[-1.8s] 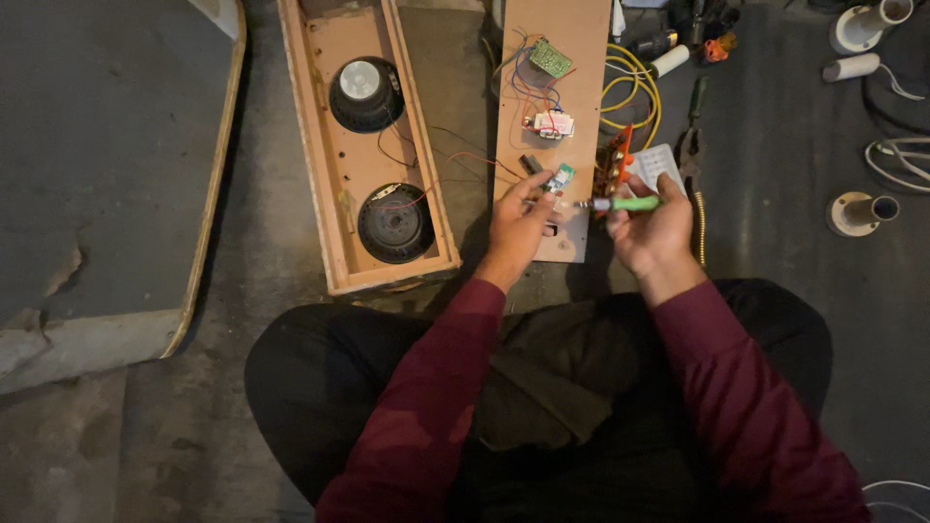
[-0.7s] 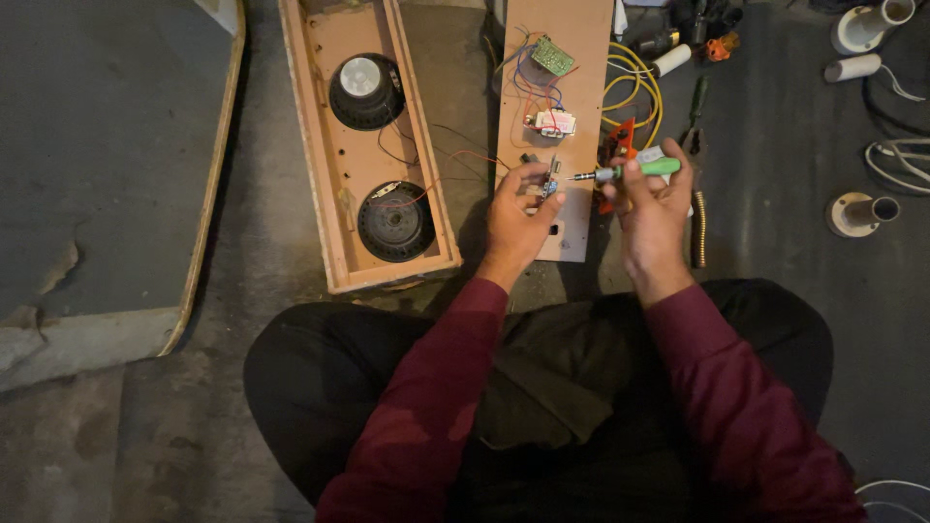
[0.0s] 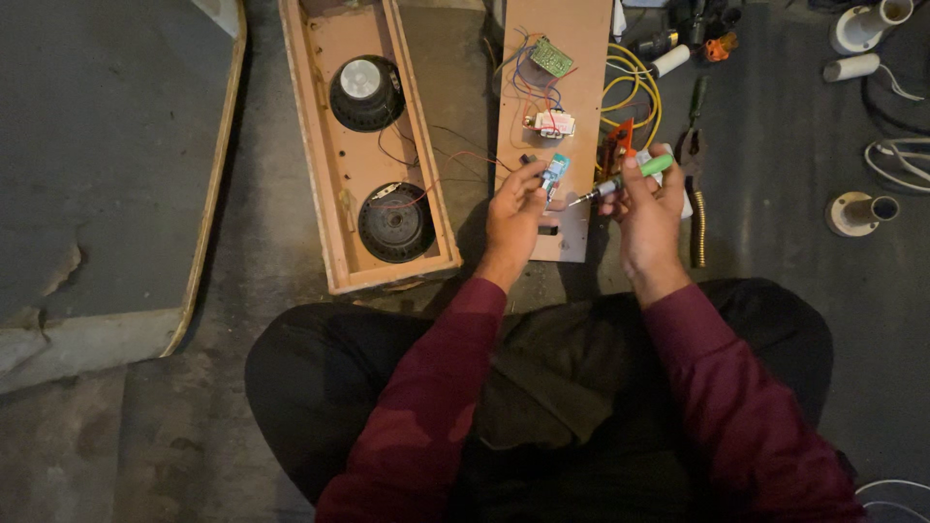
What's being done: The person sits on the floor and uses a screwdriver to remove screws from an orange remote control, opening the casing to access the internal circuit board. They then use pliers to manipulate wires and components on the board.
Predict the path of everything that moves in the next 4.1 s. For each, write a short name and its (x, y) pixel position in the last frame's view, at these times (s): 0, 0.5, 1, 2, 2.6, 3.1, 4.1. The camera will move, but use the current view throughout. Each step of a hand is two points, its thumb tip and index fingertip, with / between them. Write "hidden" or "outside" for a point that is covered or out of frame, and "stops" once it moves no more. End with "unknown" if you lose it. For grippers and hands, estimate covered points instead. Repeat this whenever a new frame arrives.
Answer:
light green screwdriver: (628, 177) (621, 183) (633, 173) (630, 164) (632, 163) (615, 154) (623, 162)
left hand: (539, 193)/(543, 166) (546, 199)/(540, 159) (532, 194)/(545, 160) (529, 175)/(555, 165) (530, 172)/(559, 163) (537, 170)/(564, 166) (552, 189)/(557, 160)
right hand: (634, 160)/(649, 146) (622, 161)/(610, 179) (652, 155)/(619, 166) (610, 162)/(605, 159) (616, 161)/(609, 157) (600, 176)/(585, 165) (596, 172)/(593, 168)

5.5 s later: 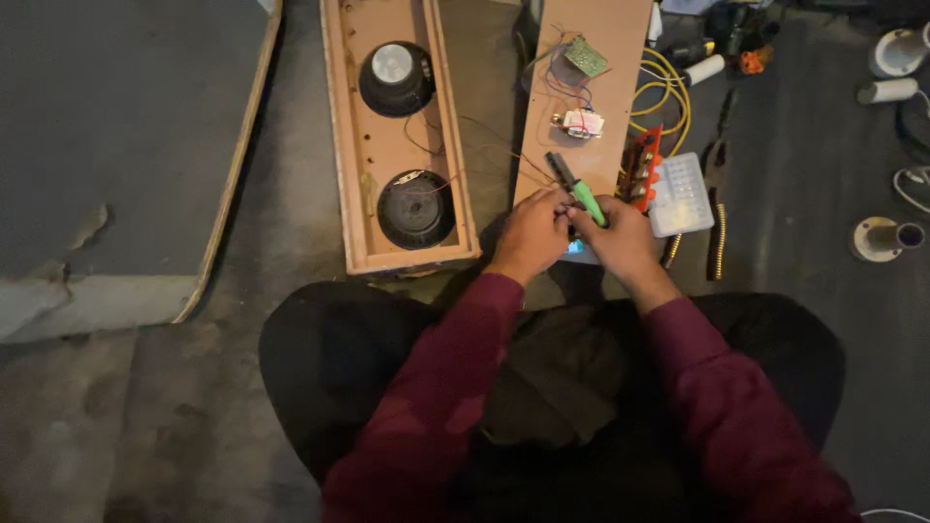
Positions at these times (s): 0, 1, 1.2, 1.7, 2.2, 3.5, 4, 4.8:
light green screwdriver: (584, 199) (634, 80) (600, 65) (579, 89) (579, 90) (577, 106) (628, 92) (636, 130)
wooden speaker panel with wired electronics: (584, 99) (584, 99) (584, 99) (584, 99) (556, 115) (559, 121) (576, 115) (577, 132)
left hand: (562, 215)/(569, 200) (549, 138)/(559, 118) (560, 144)/(554, 100) (552, 123)/(539, 85) (544, 108)/(530, 82) (532, 126)/(518, 105) (586, 114)/(571, 73) (580, 159)/(573, 112)
right hand: (573, 213)/(583, 216) (618, 84)/(631, 80) (578, 77)/(600, 61) (556, 104)/(565, 96) (572, 112)/(563, 107) (565, 119)/(580, 95) (607, 119)/(604, 97) (603, 159)/(605, 130)

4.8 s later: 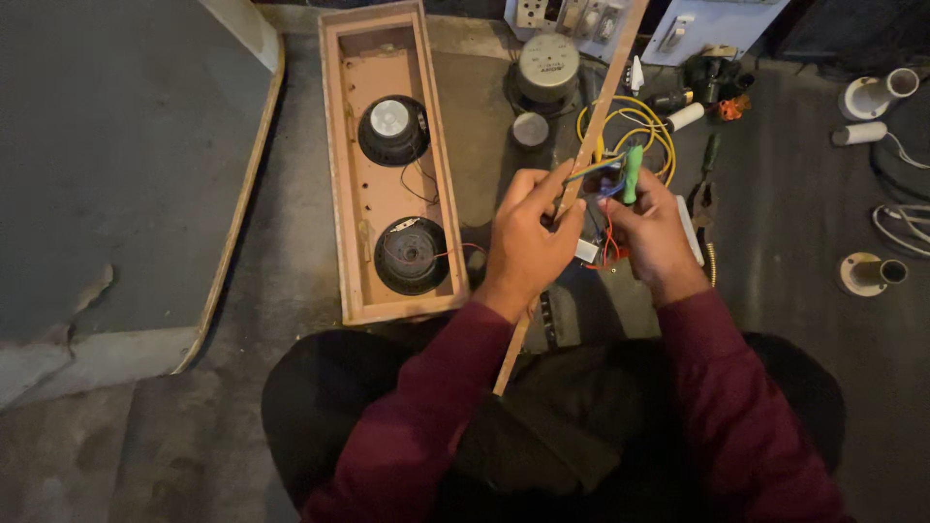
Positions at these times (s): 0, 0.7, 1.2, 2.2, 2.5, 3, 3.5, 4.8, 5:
light green screwdriver: (632, 174) (602, 201) (616, 204) (583, 272) (581, 276) (729, 257) (653, 244) (633, 220) (633, 217)
wooden speaker panel with wired electronics: (575, 182) (588, 170) (616, 164) (617, 168) (606, 171) (586, 170) (583, 176) (590, 150) (588, 149)
left hand: (579, 204)/(571, 162) (541, 192)/(540, 160) (534, 194)/(532, 159) (546, 228)/(519, 143) (577, 212)/(506, 145) (564, 210)/(506, 145) (563, 217)/(499, 152) (556, 189)/(501, 130) (553, 189)/(500, 131)
right hand: (601, 202)/(602, 175) (589, 214)/(605, 177) (612, 217)/(620, 185) (592, 246)/(598, 216) (594, 243)/(592, 214) (738, 218)/(693, 221) (611, 227)/(620, 212) (616, 231)/(638, 227) (621, 230)/(644, 221)

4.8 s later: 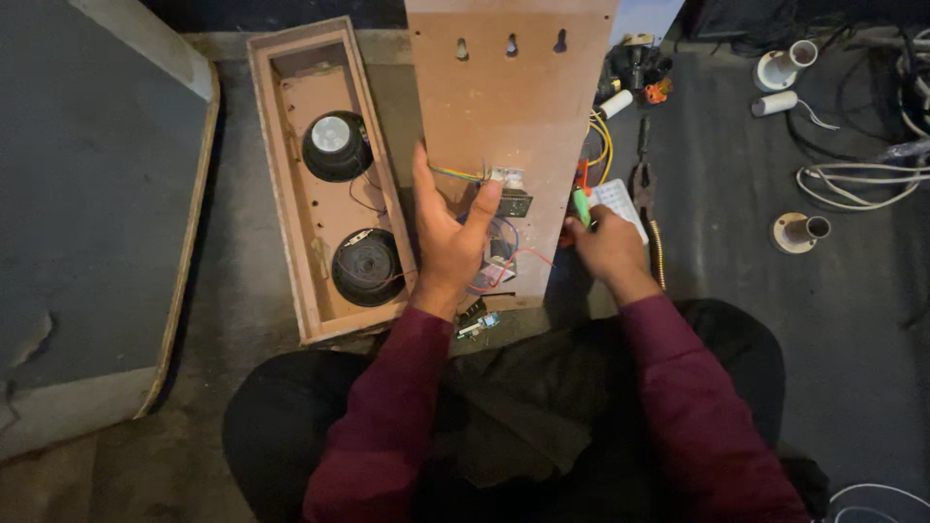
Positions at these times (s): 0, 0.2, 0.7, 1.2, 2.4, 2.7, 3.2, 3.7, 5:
wooden speaker panel with wired electronics: (504, 145) (501, 145) (505, 143) (511, 130) (518, 138) (520, 139) (522, 139) (521, 142) (524, 146)
dark green screwdriver: (644, 137) (644, 137) (644, 137) (642, 129) (636, 180) (580, 212) (581, 211) (571, 222) (506, 228)
left hand: (496, 188)/(434, 133) (493, 188)/(433, 134) (503, 187)/(429, 133) (505, 177)/(430, 124) (509, 189)/(429, 138) (508, 192)/(428, 141) (510, 193)/(430, 141) (510, 196)/(431, 140) (523, 219)/(429, 151)
right hand: (568, 222)/(590, 216) (573, 221)/(595, 210) (571, 218)/(589, 213) (625, 160)/(632, 148) (639, 166)/(694, 162) (593, 195)/(640, 195) (596, 204)/(635, 201) (587, 201)/(618, 196) (569, 201)/(587, 213)

